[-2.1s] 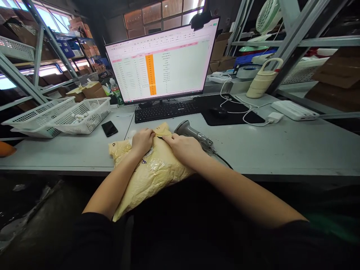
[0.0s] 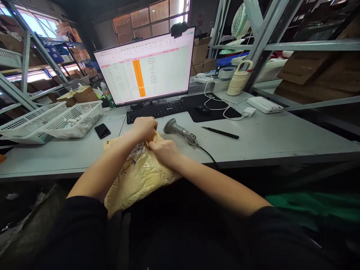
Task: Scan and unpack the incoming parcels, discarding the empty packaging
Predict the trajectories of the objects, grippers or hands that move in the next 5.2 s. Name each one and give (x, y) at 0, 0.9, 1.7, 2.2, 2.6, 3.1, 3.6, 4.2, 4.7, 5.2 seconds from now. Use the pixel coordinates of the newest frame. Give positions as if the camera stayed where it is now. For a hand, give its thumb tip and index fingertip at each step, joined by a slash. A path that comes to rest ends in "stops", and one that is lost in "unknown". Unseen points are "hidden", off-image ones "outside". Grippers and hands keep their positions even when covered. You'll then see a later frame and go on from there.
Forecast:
yellow padded mailer: (139, 173) (161, 166) (145, 158) (147, 160) (137, 148) (136, 167) (137, 167) (141, 159) (142, 158) (148, 166)
black craft knife: (221, 133) (221, 133) (207, 127) (214, 128) (189, 120) (158, 130) (143, 138) hidden hidden (162, 125)
left hand: (151, 130)/(155, 130) (141, 144)/(143, 145) (127, 151)/(126, 155) (124, 158)/(125, 156) (112, 135)/(117, 138) (128, 133)/(130, 140) (131, 132)/(133, 135) (135, 128)/(135, 132) (130, 124)/(134, 127) (140, 129)/(139, 133)
right hand: (154, 147)/(152, 148) (158, 134)/(156, 134) (203, 127)/(204, 119) (215, 131)/(214, 129) (187, 124)/(182, 117) (159, 133)/(153, 128) (153, 137)/(145, 137) (151, 126)/(150, 130) (172, 116)/(164, 114) (154, 130)/(155, 125)

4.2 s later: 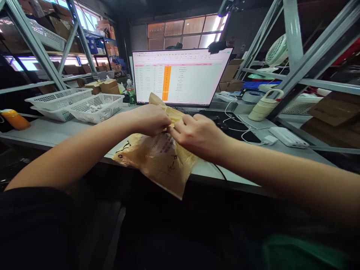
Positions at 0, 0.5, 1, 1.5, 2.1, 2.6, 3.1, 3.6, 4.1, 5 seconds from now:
yellow padded mailer: (160, 156) (159, 156) (163, 165) (168, 155) (169, 149) (164, 144) (169, 147) (174, 153) (156, 182) (174, 195)
black craft knife: hidden hidden (185, 130) (171, 119) (180, 135) (192, 146) (214, 154) (176, 143) (160, 150) (169, 155)
left hand: (160, 126)/(159, 130) (156, 121)/(158, 125) (163, 129)/(161, 132) (157, 135)/(151, 138) (150, 142)/(149, 147) (157, 152)/(154, 158) (152, 155)/(152, 160) (161, 153)/(160, 154) (150, 161)/(146, 166) (158, 184)/(146, 177)
right hand: (180, 128)/(175, 132) (201, 123)/(192, 120) (177, 133)/(178, 129) (169, 126)/(168, 120) (166, 138)/(166, 140) (164, 149)/(164, 152) (179, 155)/(178, 159) (174, 148)/(167, 141) (156, 155)/(149, 156) (163, 155)/(170, 158)

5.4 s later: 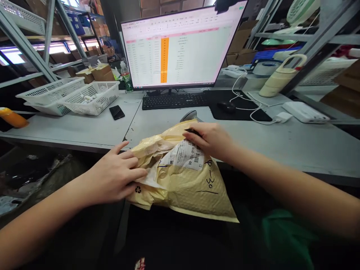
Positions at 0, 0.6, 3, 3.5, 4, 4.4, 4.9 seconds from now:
yellow padded mailer: (180, 173) (162, 172) (154, 160) (157, 148) (161, 133) (149, 121) (118, 135)
black craft knife: (193, 133) (228, 122) (242, 131) stops
white and yellow Sbeauty bag: hidden hidden hidden hidden hidden (203, 105) (192, 150)
left hand: (139, 179)/(141, 179) (125, 152)/(127, 159) (140, 137)/(138, 117) unknown
right hand: (184, 133)/(193, 139) (216, 118)/(221, 118) (165, 148)/(163, 149) unknown

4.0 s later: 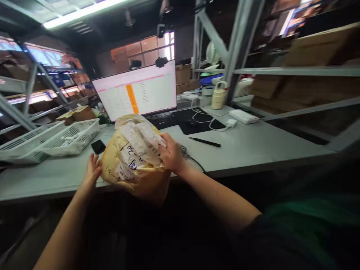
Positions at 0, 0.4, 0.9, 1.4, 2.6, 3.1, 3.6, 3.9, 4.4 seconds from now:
yellow padded mailer: (137, 159) (129, 149) (101, 169) (32, 183) hidden hidden (11, 235) stops
white and yellow Sbeauty bag: hidden (159, 132) (159, 171) (144, 134) hidden (132, 153) (128, 152) (134, 134) (143, 146)
white and yellow Sbeauty bag: hidden hidden hidden hidden hidden (119, 167) (106, 173) (112, 167) (94, 180)
right hand: (157, 142)/(156, 140) (158, 144)/(161, 139) (179, 150)/(178, 144) (119, 146)/(120, 139) unknown

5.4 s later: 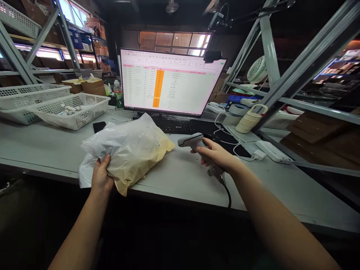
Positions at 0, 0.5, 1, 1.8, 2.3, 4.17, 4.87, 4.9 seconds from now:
gray barcode scanner: (201, 149) (197, 149) (200, 158) (200, 158) (191, 153) (196, 155) stops
white and yellow Sbeauty bag: (130, 151) (132, 151) (43, 146) (18, 138) (43, 137) (140, 177) (156, 208) (155, 208)
white and yellow Sbeauty bag: (87, 171) (87, 171) (87, 171) (113, 160) (104, 158) stops
left hand: (110, 155)/(106, 148) (110, 155)/(106, 149) (93, 160)/(94, 160) (98, 157)/(94, 152) (99, 161)/(99, 151) (105, 158)/(106, 155) (110, 183)/(112, 175) (111, 182)/(112, 178)
right hand: (194, 148)/(192, 141) (190, 148)/(189, 138) (169, 151)/(162, 138) (127, 181)/(126, 182) (177, 139)/(179, 123) (190, 148)/(192, 140) (151, 179)/(155, 185) (152, 181)/(156, 187)

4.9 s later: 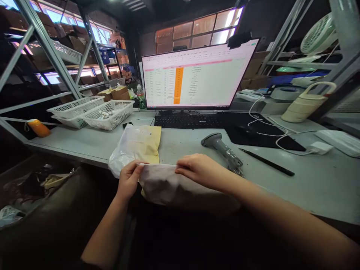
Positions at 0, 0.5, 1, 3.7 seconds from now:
white and yellow Sbeauty bag: (181, 191) (172, 214) (141, 195) (189, 155)
left hand: (144, 167)/(144, 165) (167, 191)/(167, 201) (90, 164)/(97, 173) (160, 158)/(174, 138)
right hand: (177, 169)/(181, 175) (166, 193)/(166, 192) (209, 192)/(209, 197) unknown

